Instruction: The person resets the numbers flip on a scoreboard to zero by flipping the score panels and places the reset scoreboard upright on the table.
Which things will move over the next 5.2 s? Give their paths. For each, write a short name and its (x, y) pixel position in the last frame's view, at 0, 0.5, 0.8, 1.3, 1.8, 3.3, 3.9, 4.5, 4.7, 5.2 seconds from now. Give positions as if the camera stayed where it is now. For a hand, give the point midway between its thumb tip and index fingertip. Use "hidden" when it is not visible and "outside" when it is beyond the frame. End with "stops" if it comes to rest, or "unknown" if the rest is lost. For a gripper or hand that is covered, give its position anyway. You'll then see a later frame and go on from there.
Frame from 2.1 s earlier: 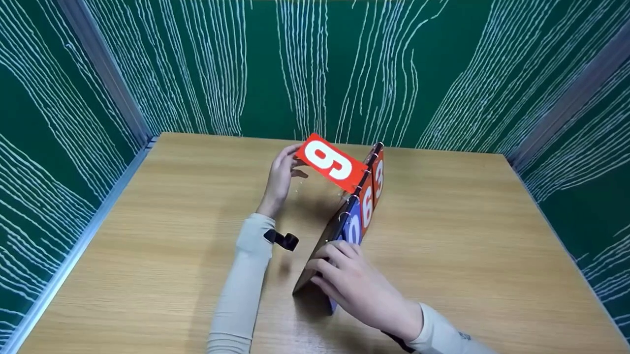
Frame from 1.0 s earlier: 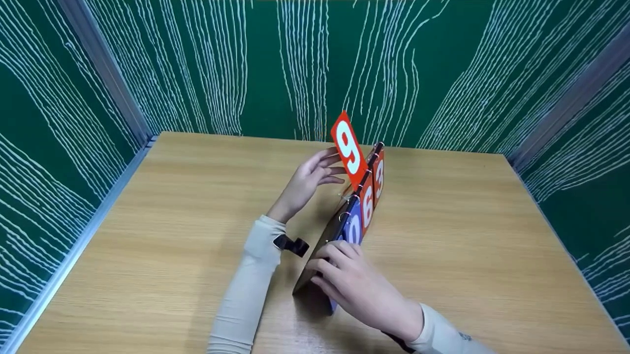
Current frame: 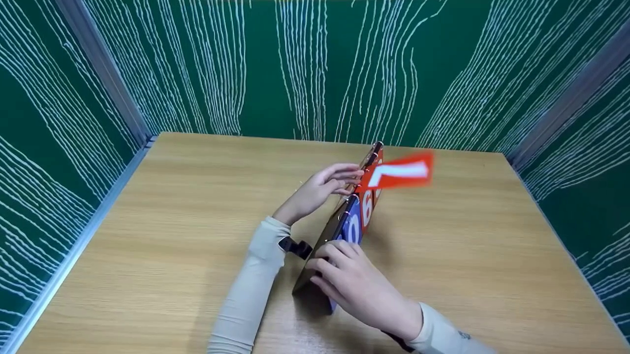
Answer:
red number card (6/7): (399, 173) (367, 203) stops
left hand: (364, 171) (365, 173) (362, 170) (359, 170) (352, 175) (347, 201) (349, 208) stops

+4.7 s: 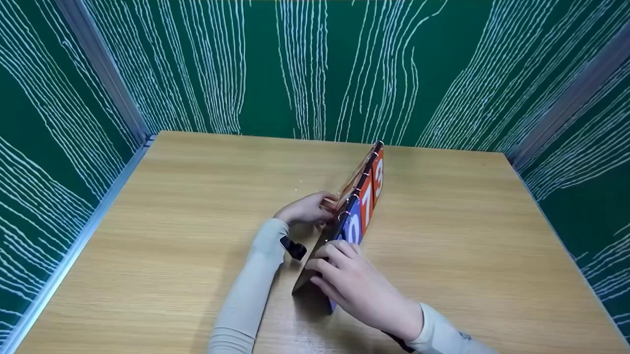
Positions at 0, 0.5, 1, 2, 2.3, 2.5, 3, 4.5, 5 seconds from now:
left hand: (348, 208) (349, 208) (349, 207) (349, 203) (348, 202) (347, 202) (347, 202) (341, 198) (336, 193)

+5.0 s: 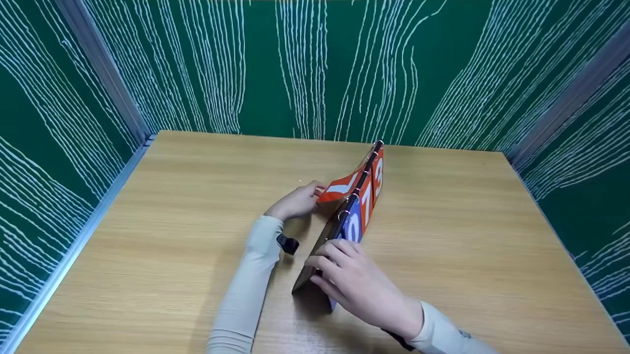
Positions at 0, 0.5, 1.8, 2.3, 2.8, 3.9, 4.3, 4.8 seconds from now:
red number card (7/8): (340, 188) (337, 185) (335, 174) (334, 170) (332, 162) (347, 150) (353, 148) (384, 155)
left hand: (335, 192) (331, 187) (320, 166) (315, 156) (311, 143) (345, 149) (354, 156) (366, 164)

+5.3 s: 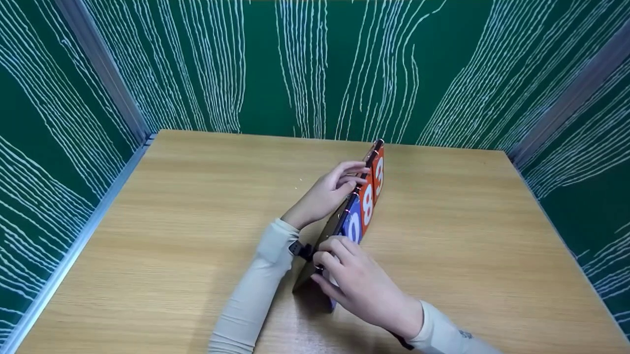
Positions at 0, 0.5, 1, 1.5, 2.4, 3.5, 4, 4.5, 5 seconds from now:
left hand: (374, 170) (370, 170) (358, 176) (353, 186) (346, 201) (347, 201) (345, 208) stops

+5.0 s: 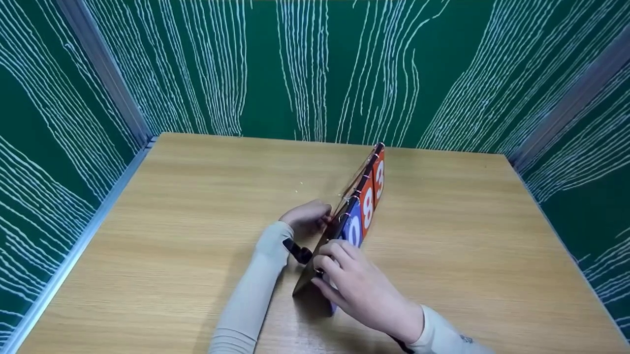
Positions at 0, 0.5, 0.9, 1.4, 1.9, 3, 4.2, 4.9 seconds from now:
red number card (8/9): (345, 199) (345, 198) (345, 197) (345, 195) (345, 194) (339, 181) (331, 163) (347, 152)
left hand: (343, 216) (342, 218) (342, 218) (343, 213) (344, 206) (327, 182) (320, 149) (343, 147)

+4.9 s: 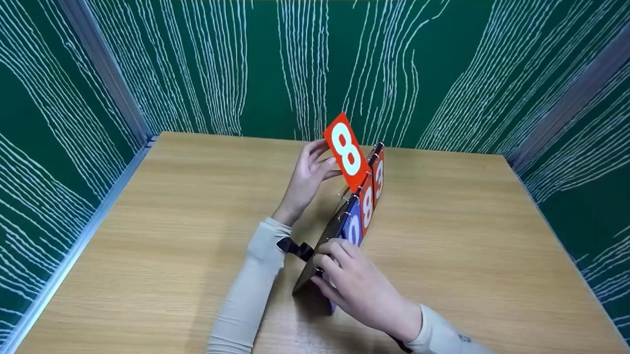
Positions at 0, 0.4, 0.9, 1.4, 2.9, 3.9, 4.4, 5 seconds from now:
red number card (8/9): (346, 151) (352, 150) (359, 151) (375, 154) (398, 198) (389, 204) (368, 204) (367, 204)
left hand: (342, 146) (350, 151) (355, 159) (364, 166) (377, 185) (382, 201) (379, 194) (367, 180)

